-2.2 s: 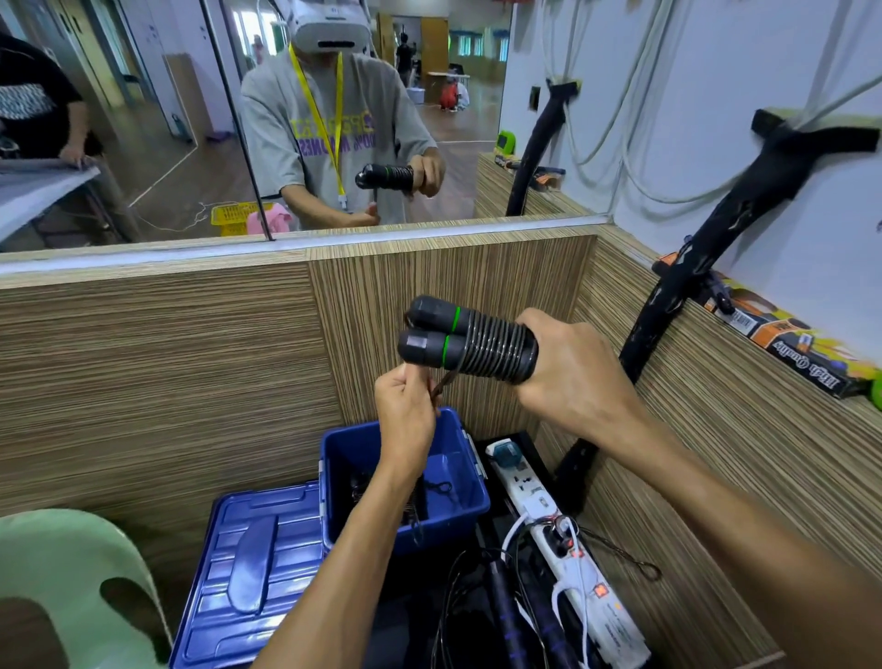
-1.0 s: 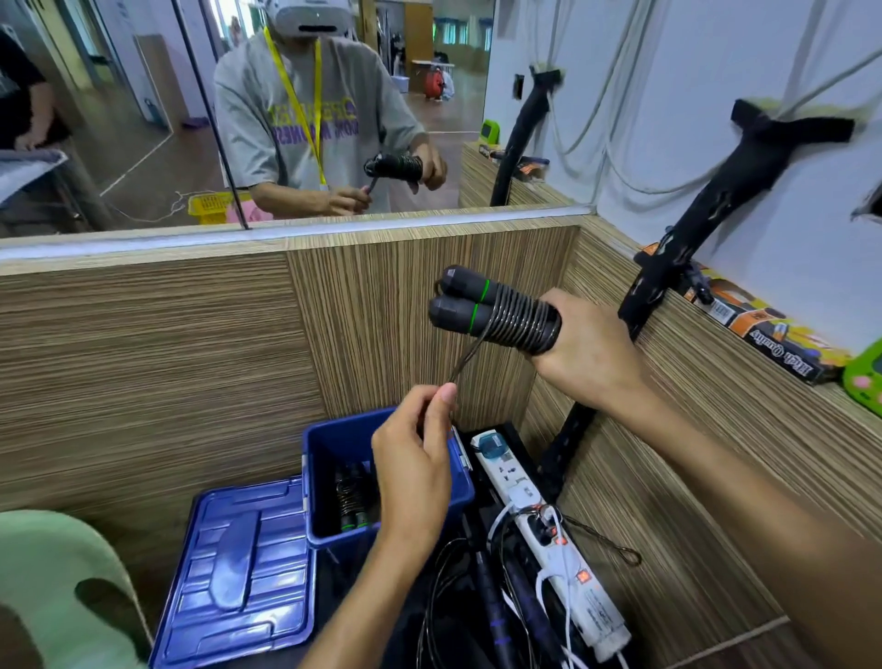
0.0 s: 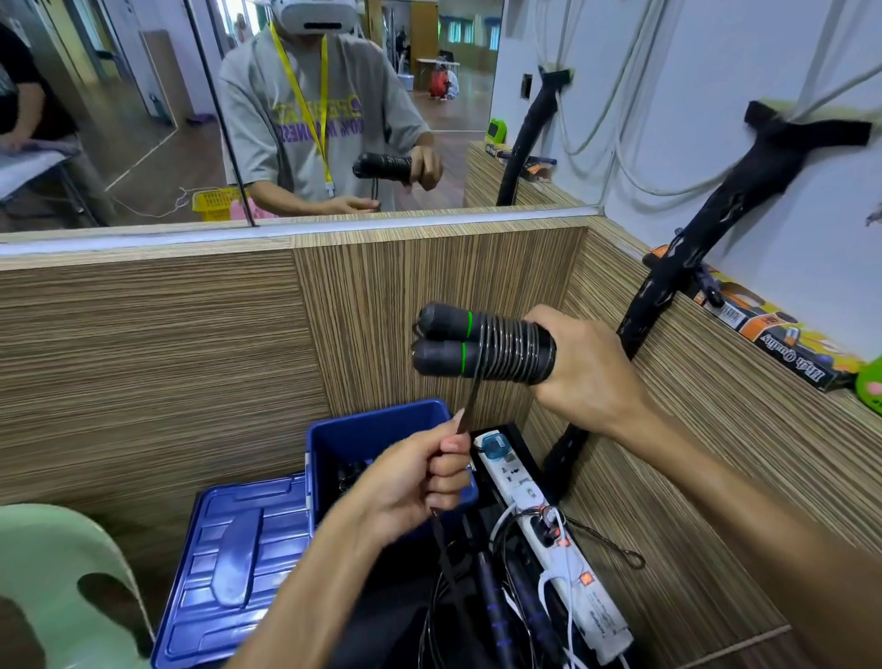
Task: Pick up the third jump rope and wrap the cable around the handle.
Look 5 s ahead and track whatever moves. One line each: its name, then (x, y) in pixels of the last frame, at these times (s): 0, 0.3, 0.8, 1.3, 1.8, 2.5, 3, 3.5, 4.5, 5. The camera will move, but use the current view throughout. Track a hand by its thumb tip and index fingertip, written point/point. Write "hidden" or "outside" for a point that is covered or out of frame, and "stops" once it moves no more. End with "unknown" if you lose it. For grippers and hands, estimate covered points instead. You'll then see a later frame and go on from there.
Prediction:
black jump rope with green-ringed handles: (507, 349) (480, 407) (472, 416) (489, 369) (470, 376) (476, 333) (472, 354) (473, 406) (465, 355) (448, 361)
left hand: (466, 415)/(446, 444) (445, 434)/(434, 447) (452, 364)/(433, 370) (465, 322)/(448, 331) (404, 310)/(408, 328) (425, 363)/(417, 394) (413, 365)/(412, 397) (481, 336)/(421, 337) (425, 316)/(429, 314) (415, 318)/(408, 319)
right hand: (534, 370)/(521, 347) (499, 398)/(488, 375) (528, 412)/(508, 390) (480, 391)/(521, 343) (458, 408)/(498, 355) (468, 361)/(506, 314) (457, 390)/(488, 344) (468, 435)/(493, 380) (441, 394)/(469, 351) (430, 395)/(437, 321)

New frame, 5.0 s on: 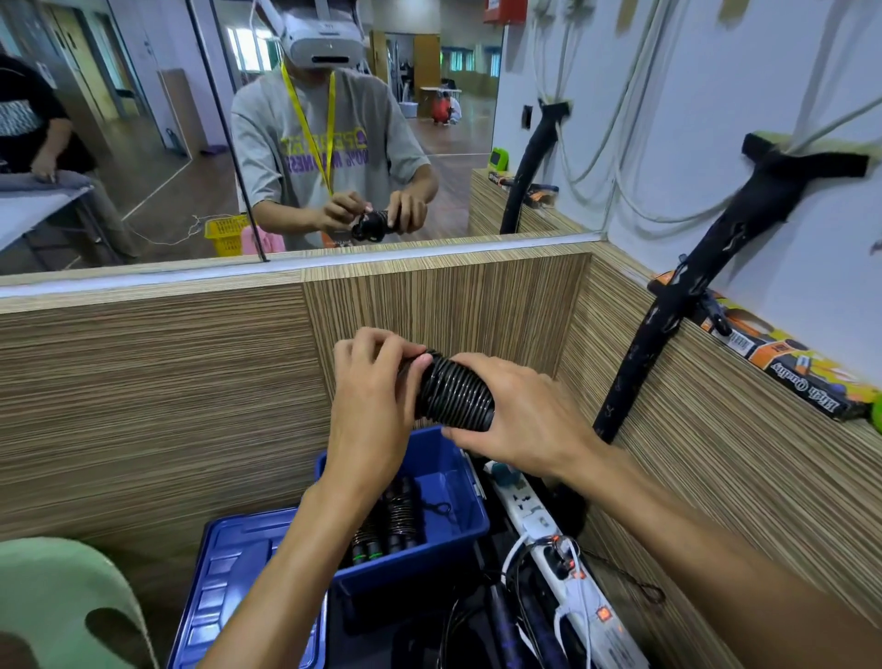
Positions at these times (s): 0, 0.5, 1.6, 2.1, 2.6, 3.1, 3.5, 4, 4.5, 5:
black jump rope with green-ringed handles: (456, 395) (453, 386) (477, 352) (451, 405) (427, 445) (467, 395) (448, 456) (461, 423) (469, 409) (468, 409)
left hand: (423, 353)/(416, 353) (412, 358)/(410, 342) (387, 368)/(401, 377) (387, 347)/(400, 349) (399, 349)/(412, 364) (381, 458)/(389, 459) (418, 317)/(421, 329) (419, 400)/(421, 366) (421, 409)/(427, 381) (431, 394)/(441, 380)
right hand: (439, 429)/(444, 354) (433, 418)/(447, 339) (450, 383)/(474, 304) (437, 441)/(437, 350) (419, 471)/(409, 375) (451, 426)/(467, 331) (432, 493)/(428, 406) (439, 451)/(452, 352) (448, 437)/(466, 342) (454, 431)/(470, 339)

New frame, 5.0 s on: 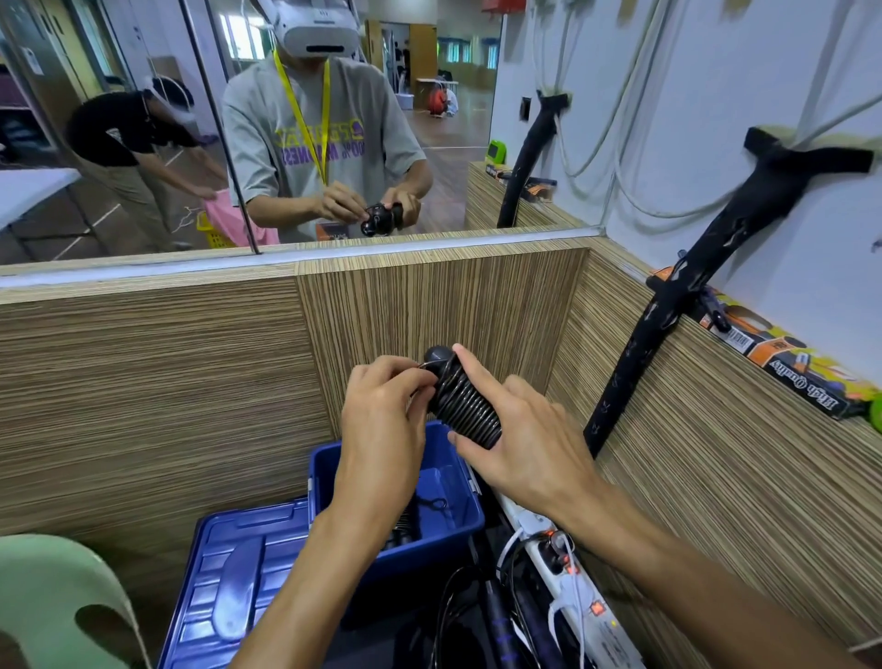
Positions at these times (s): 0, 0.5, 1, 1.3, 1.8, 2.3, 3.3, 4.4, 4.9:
black jump rope with green-ringed handles: (464, 406) (471, 418) (473, 409) (477, 407) (461, 405) (465, 414) (458, 421) (462, 426) (470, 425)
left hand: (427, 390)/(437, 377) (439, 398)/(452, 400) (445, 393)/(439, 363) (451, 396)/(444, 383) (433, 378)/(421, 376) (446, 390)/(438, 390) (433, 397)/(436, 386) (447, 426)/(456, 391) (458, 420)/(448, 412)
right hand: (450, 428)/(467, 335) (452, 439)/(467, 346) (455, 431)/(473, 339) (459, 425)/(477, 335) (446, 428)/(464, 336) (449, 431)/(467, 339) (443, 438)/(459, 346) (454, 445)/(458, 355) (450, 449)/(468, 363)

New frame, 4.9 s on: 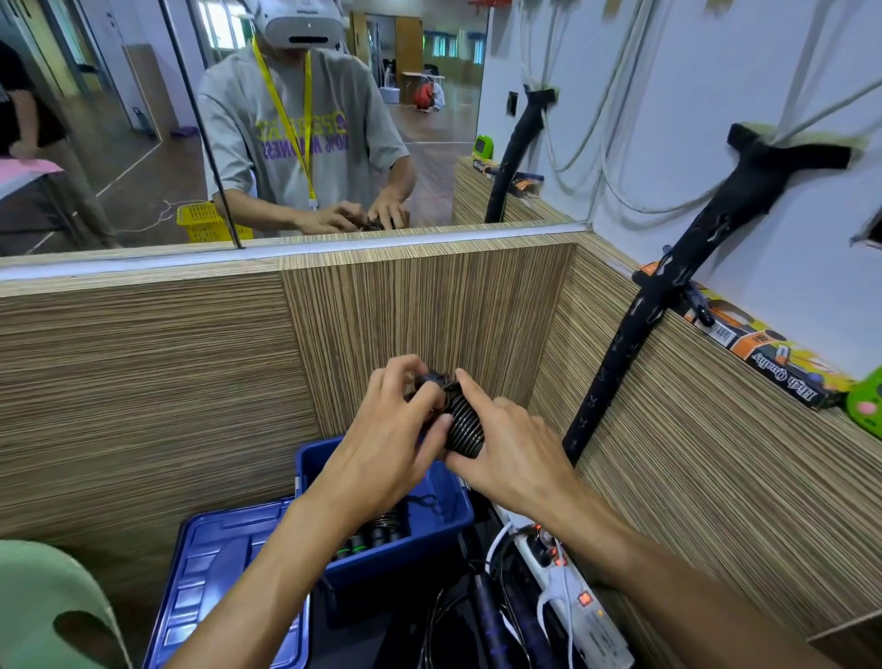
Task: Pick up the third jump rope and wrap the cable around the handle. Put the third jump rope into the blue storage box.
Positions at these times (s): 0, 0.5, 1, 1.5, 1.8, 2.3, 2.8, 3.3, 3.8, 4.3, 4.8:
black jump rope with green-ringed handles: (459, 421) (456, 409) (444, 381) (415, 417) (420, 415) (421, 412) (412, 416) (410, 452) (408, 467) (410, 483) (407, 481)
left hand: (448, 415)/(437, 408) (451, 407)/(428, 423) (428, 380)/(418, 364) (397, 376)/(385, 353) (395, 373)/(416, 390) (401, 377)/(416, 387) (393, 380)/(409, 391) (402, 434)/(376, 409) (404, 457)/(384, 433) (404, 466)/(389, 449) (410, 484)/(392, 453)
right hand: (440, 445)/(457, 358) (430, 438)/(457, 398) (415, 403)/(441, 357) (420, 401)/(433, 363) (422, 386)/(416, 410) (428, 384)/(419, 397) (423, 392)/(414, 411) (414, 464)/(422, 414) (411, 482)/(421, 437) (424, 500)/(416, 444) (428, 507)/(421, 447)

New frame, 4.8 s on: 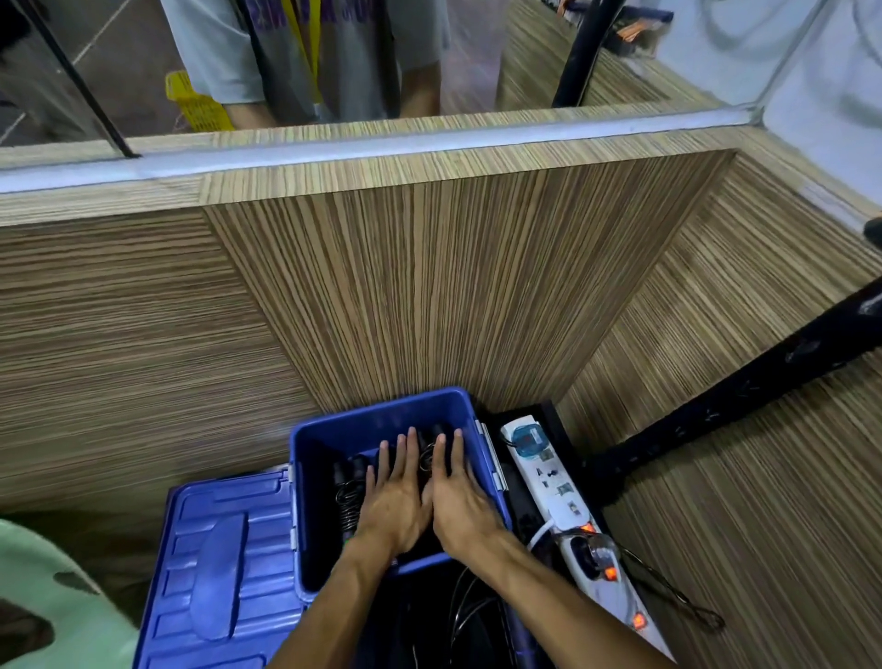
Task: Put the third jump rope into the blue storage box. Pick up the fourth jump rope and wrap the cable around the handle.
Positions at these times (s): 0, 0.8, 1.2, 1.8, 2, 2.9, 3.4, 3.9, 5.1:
black jump rope with green-ringed handles: (427, 466) (442, 482) stops
black jump rope with blue-ringed handles: (524, 643) (524, 643) (524, 643) (524, 643) outside outside outside outside (421, 598)
left hand: (431, 473)/(409, 430) (436, 487)/(407, 436) (491, 563)/(472, 499) outside/(536, 614) (517, 652)/(533, 605) (410, 667)/(445, 603) outside/(371, 665) outside/(338, 625) (355, 602)/(380, 556)
right hand: (452, 502)/(445, 427) (445, 499)/(453, 441) (510, 599)/(536, 528) outside/(576, 626) outside/(574, 627) outside/(483, 635) outside/(420, 641) outside/(419, 577) (500, 607)/(472, 557)

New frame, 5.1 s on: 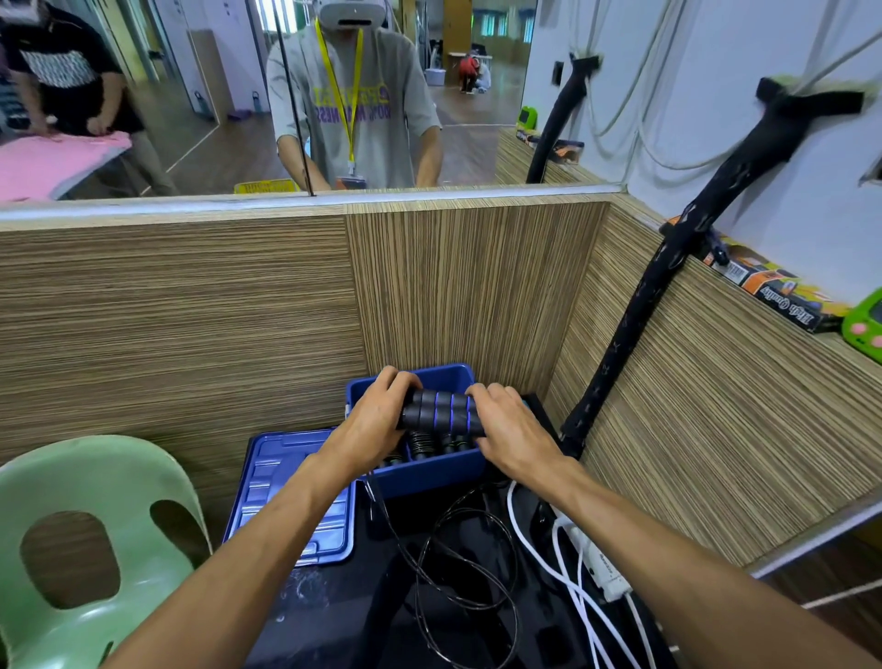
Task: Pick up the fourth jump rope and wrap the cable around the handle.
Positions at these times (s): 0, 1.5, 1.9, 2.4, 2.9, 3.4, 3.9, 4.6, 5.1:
black jump rope with blue-ringed handles: (441, 412) (416, 400) (421, 448) (473, 338) (431, 385) (423, 476) (479, 349) (459, 344) (443, 401)
left hand: (402, 422)/(419, 389) (426, 426)/(417, 426) (451, 395)/(437, 381) (460, 385)/(470, 437) (460, 388)/(454, 397) (470, 381)/(418, 398) (513, 356)/(487, 364) (453, 372)/(457, 415) (481, 429)/(445, 415)
right hand: (486, 431)/(470, 400) (444, 424)/(440, 400) (466, 456)/(456, 403) (493, 371)/(492, 359) (462, 415)/(444, 382) (437, 503)/(443, 439) (501, 365)/(515, 358) (473, 369)/(484, 350) (446, 442)/(462, 391)

